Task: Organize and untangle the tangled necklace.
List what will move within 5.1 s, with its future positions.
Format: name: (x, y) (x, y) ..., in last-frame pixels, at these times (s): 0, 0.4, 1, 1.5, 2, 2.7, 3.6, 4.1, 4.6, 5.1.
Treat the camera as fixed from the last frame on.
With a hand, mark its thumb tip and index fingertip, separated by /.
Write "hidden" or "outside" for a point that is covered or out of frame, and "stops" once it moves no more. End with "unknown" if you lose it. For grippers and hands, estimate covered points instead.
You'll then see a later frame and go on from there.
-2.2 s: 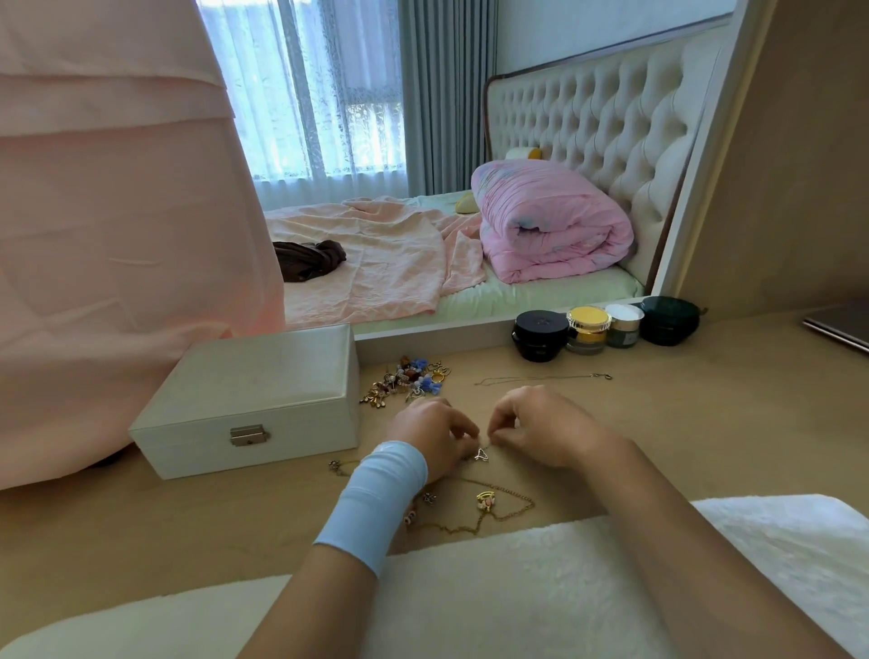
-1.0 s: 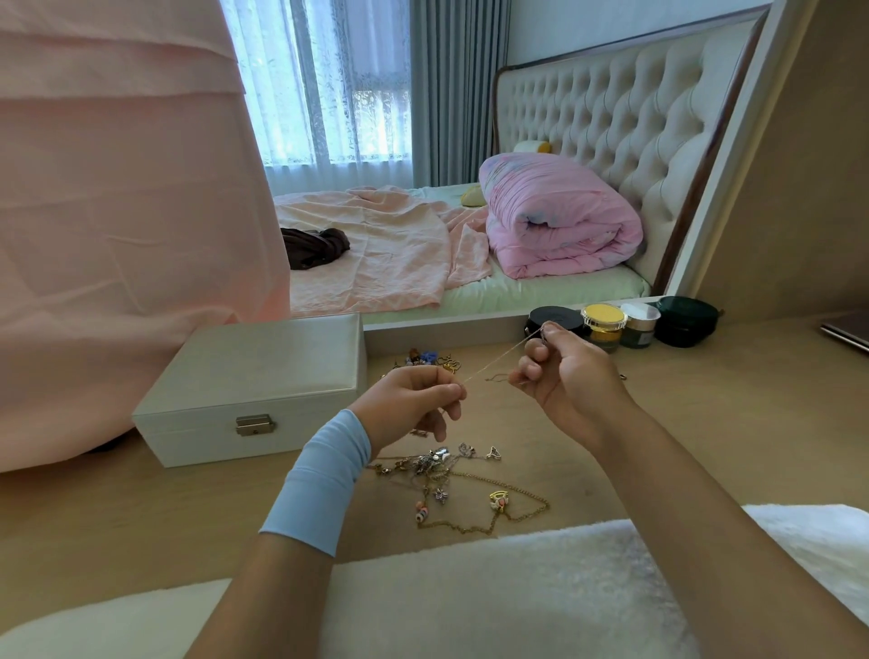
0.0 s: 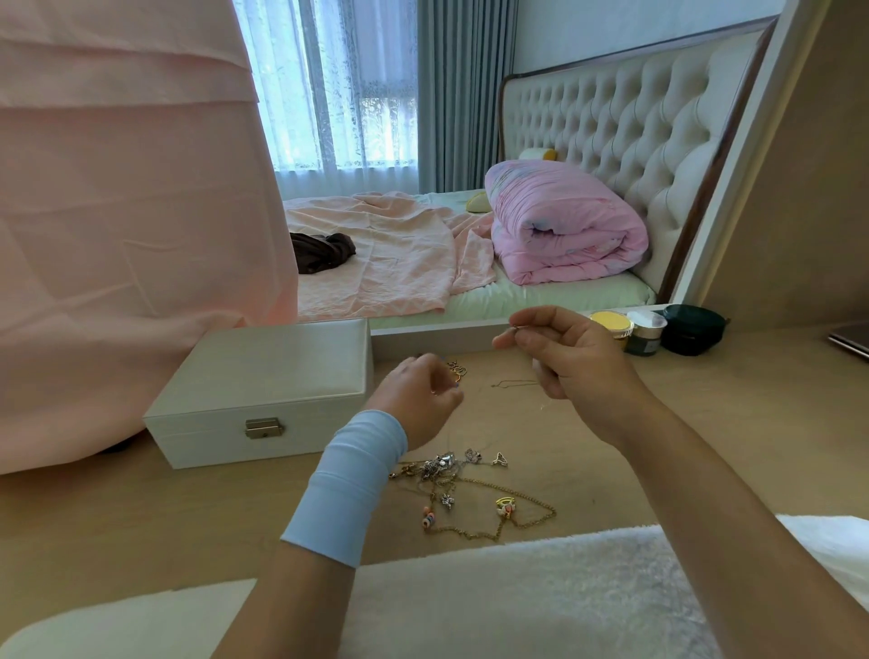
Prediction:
thin chain necklace with small dark pendant: (489, 348) (501, 371) (448, 389) (448, 371) (543, 422) (536, 434) (620, 398) (597, 409) stops
thin chain necklace with small silver pendant: hidden hidden hidden hidden hidden hidden hidden (490, 463) (474, 424) (476, 387)
left hand: (455, 387)/(451, 385) (503, 370)/(501, 374) (429, 295)/(446, 315) (356, 309)/(367, 317) (451, 378)/(440, 385) (479, 445)/(467, 412) (540, 421)/(526, 380) (464, 445)/(477, 441) (467, 416)/(482, 404) (454, 416)/(461, 423)
right hand: (518, 335)/(510, 325) (496, 354)/(497, 348) (461, 418)/(455, 432) (524, 390)/(509, 408) (575, 400)/(569, 406) (560, 417)/(557, 384) (606, 414)/(619, 376) (509, 448)/(493, 440) (481, 420)/(487, 415) (512, 359)/(499, 348)

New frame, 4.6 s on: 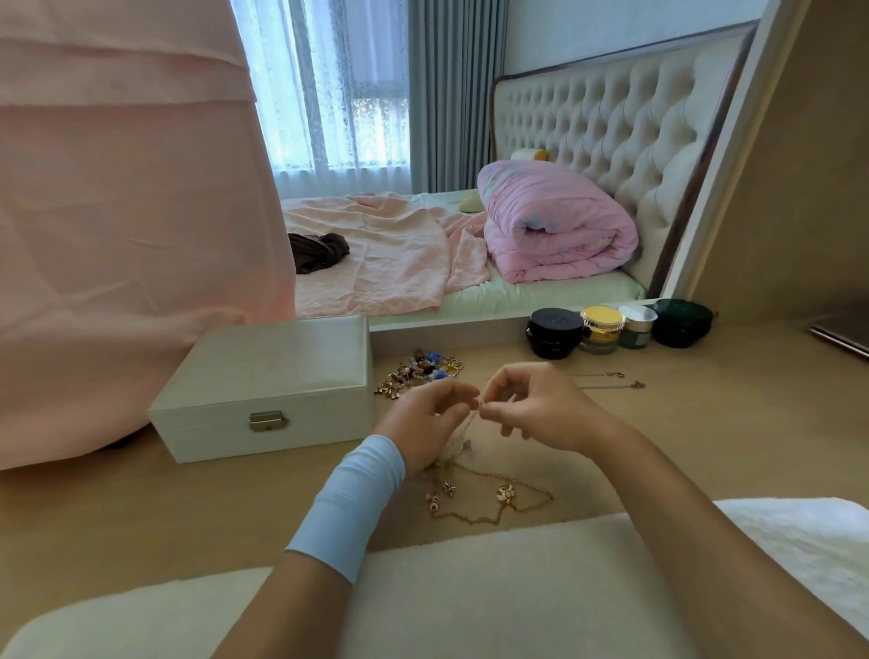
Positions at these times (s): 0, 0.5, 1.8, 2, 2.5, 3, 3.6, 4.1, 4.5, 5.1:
thin chain necklace with small silver pendant: (472, 414) (475, 378) (470, 415) (484, 424) (491, 438) (487, 434) (459, 431) (465, 441) (462, 440) (489, 430)
silver chain with charm pendant: (447, 481) (433, 464) (434, 472) (435, 473) (446, 478) (439, 467) (433, 459) (434, 465) stops
left hand: (465, 408)/(480, 396) (453, 407)/(460, 414) (461, 407)/(469, 412) (446, 418)/(461, 425) (459, 466)/(466, 457) (457, 428)/(465, 438) (448, 410)/(455, 418) (435, 433)/(441, 435) (439, 395)/(445, 402) (442, 421)/(451, 413)
right hand: (479, 411)/(485, 405) (509, 351)/(496, 340) (474, 422)/(458, 427) (490, 403)/(481, 420) (492, 425)/(494, 431) (490, 413)/(482, 423) (464, 432)/(465, 439) (469, 428)/(467, 439) (463, 429)/(456, 435) (484, 402)/(466, 405)

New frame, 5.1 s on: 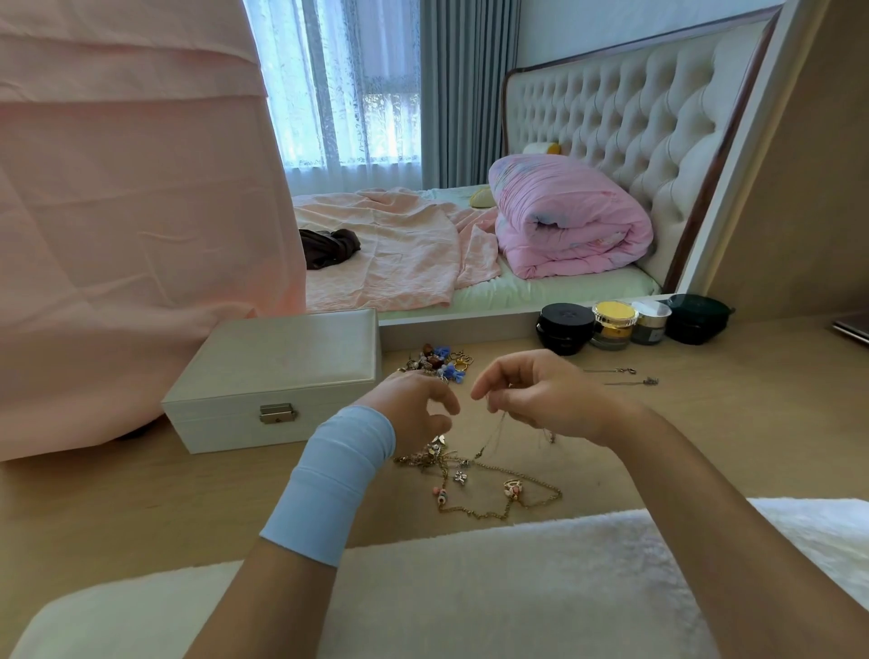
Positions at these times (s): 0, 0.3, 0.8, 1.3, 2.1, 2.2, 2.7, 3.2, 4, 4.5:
thin chain necklace with small silver pendant: (498, 424) (507, 396) (499, 414) (482, 431) (507, 450) (509, 431) (521, 407) (490, 422) (574, 418) (599, 410)
left hand: (451, 415)/(460, 407) (485, 416)/(491, 422) (455, 435)/(464, 430) (451, 400)/(460, 410) (446, 399)/(448, 413) (444, 423)/(448, 435) (485, 413)/(489, 424) (444, 408)/(436, 418) (482, 401)/(481, 390) (555, 436)/(523, 396)
right hand: (493, 396)/(475, 398) (496, 378)/(486, 373) (500, 401)/(502, 413) (484, 443)/(491, 434) (479, 432)/(463, 428) (509, 409)/(476, 418) (506, 382)/(492, 381) (530, 414)/(523, 429) (635, 391)/(612, 373) (607, 426)/(625, 391)

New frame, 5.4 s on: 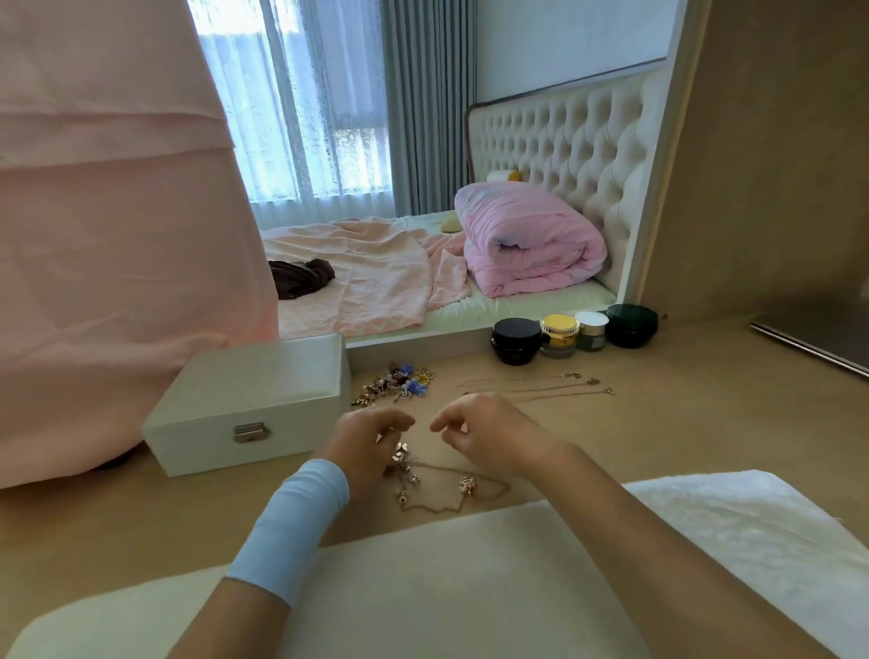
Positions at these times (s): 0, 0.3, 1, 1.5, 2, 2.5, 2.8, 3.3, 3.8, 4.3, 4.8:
silver chain with charm pendant: (405, 462) (400, 462) (387, 460) (372, 420) (384, 418) (378, 447) (359, 446) (378, 440) (370, 460) (333, 450) (300, 474)
thick gold chain with colorful charms: (451, 486) (451, 486) (451, 486) (451, 486) (451, 486) (451, 486) (451, 486) (451, 486) (451, 486) (451, 486) (416, 488)
left hand: (396, 429)/(415, 421) (389, 456)/(395, 444) (386, 457)/(392, 446) (384, 423)/(397, 419) (392, 443)/(397, 449) (378, 460)/(385, 461) (375, 440)/(373, 455) (365, 463)/(374, 463) (370, 453)/(379, 456) (360, 437)/(370, 428) (350, 467)/(359, 459)
right hand: (443, 429)/(428, 426) (405, 450)/(393, 445) (398, 478)/(398, 471) (389, 391)/(390, 387) (417, 331)/(410, 333) (403, 423)/(405, 429) (405, 440)/(407, 443) (445, 416)/(447, 424) (451, 440)/(447, 438) (403, 431)/(404, 434) (399, 453)/(380, 457)

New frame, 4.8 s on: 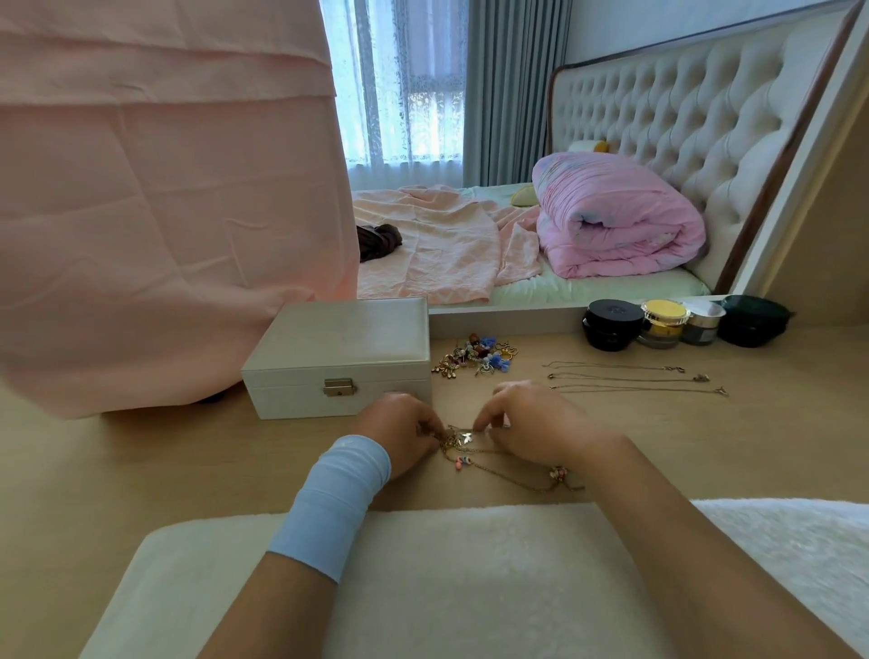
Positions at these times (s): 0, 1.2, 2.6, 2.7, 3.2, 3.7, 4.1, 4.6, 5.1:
very fine gold chain necklace: hidden (469, 444) (542, 391) (543, 385) (550, 393) (543, 396) (535, 402) (555, 408) (560, 372)
thick gold chain with colorful charms: (498, 465) (494, 468) (516, 464) stops
left hand: (438, 433)/(446, 427) (452, 462)/(468, 445) (455, 463)/(444, 408) (454, 464)/(443, 409) (535, 416)/(544, 434) (469, 408)/(469, 418) (453, 369)/(462, 381) (500, 375)/(500, 387) (536, 338)/(553, 337)
right hand: (489, 427)/(468, 428) (467, 430)/(468, 425) (579, 333)/(571, 371) (578, 328)/(571, 369) (562, 358)/(554, 373) (632, 382)/(630, 388) (621, 411)/(620, 418) (620, 431)/(618, 433) (581, 401)/(568, 404)

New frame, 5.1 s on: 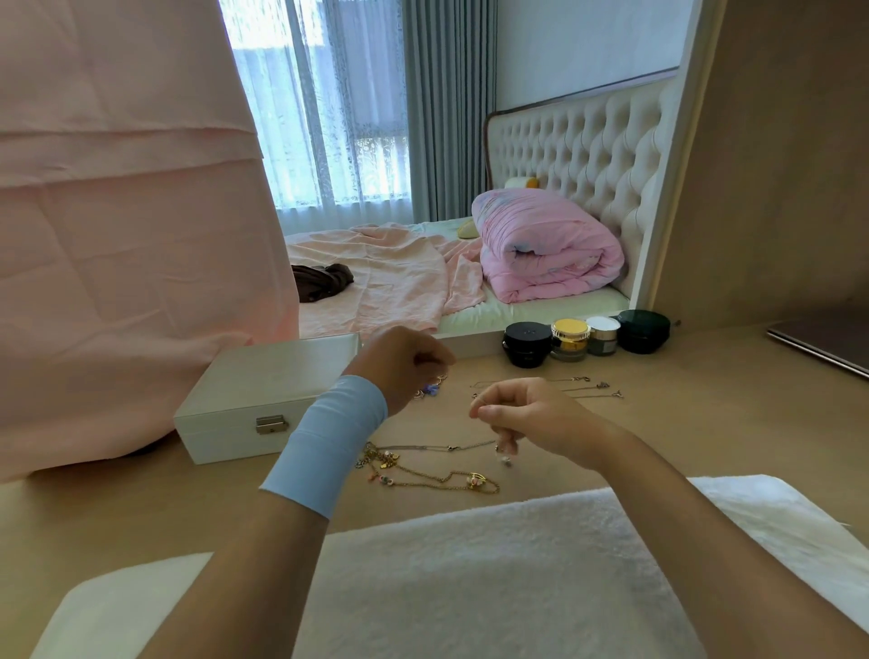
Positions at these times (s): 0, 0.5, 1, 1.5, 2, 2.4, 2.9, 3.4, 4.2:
very fine gold chain necklace: (462, 390) (518, 408) (535, 416) (543, 411) (536, 406) (536, 406) (536, 406) (536, 406) (546, 404)
left hand: (439, 362)/(454, 359) (452, 393)/(465, 397) (482, 408)/(483, 397) (522, 433)/(505, 408) (512, 403)/(497, 375) (507, 384)/(490, 369) (506, 400)/(496, 381) (505, 390)/(495, 364) (510, 428)/(504, 399)
right hand: (481, 413)/(471, 417) (582, 401)/(572, 403) (608, 407)/(585, 396) (569, 424)/(589, 391) (559, 409)/(584, 365) (553, 386)/(570, 364) (562, 395)/(578, 369) (569, 393)/(586, 366) (569, 420)/(592, 391)

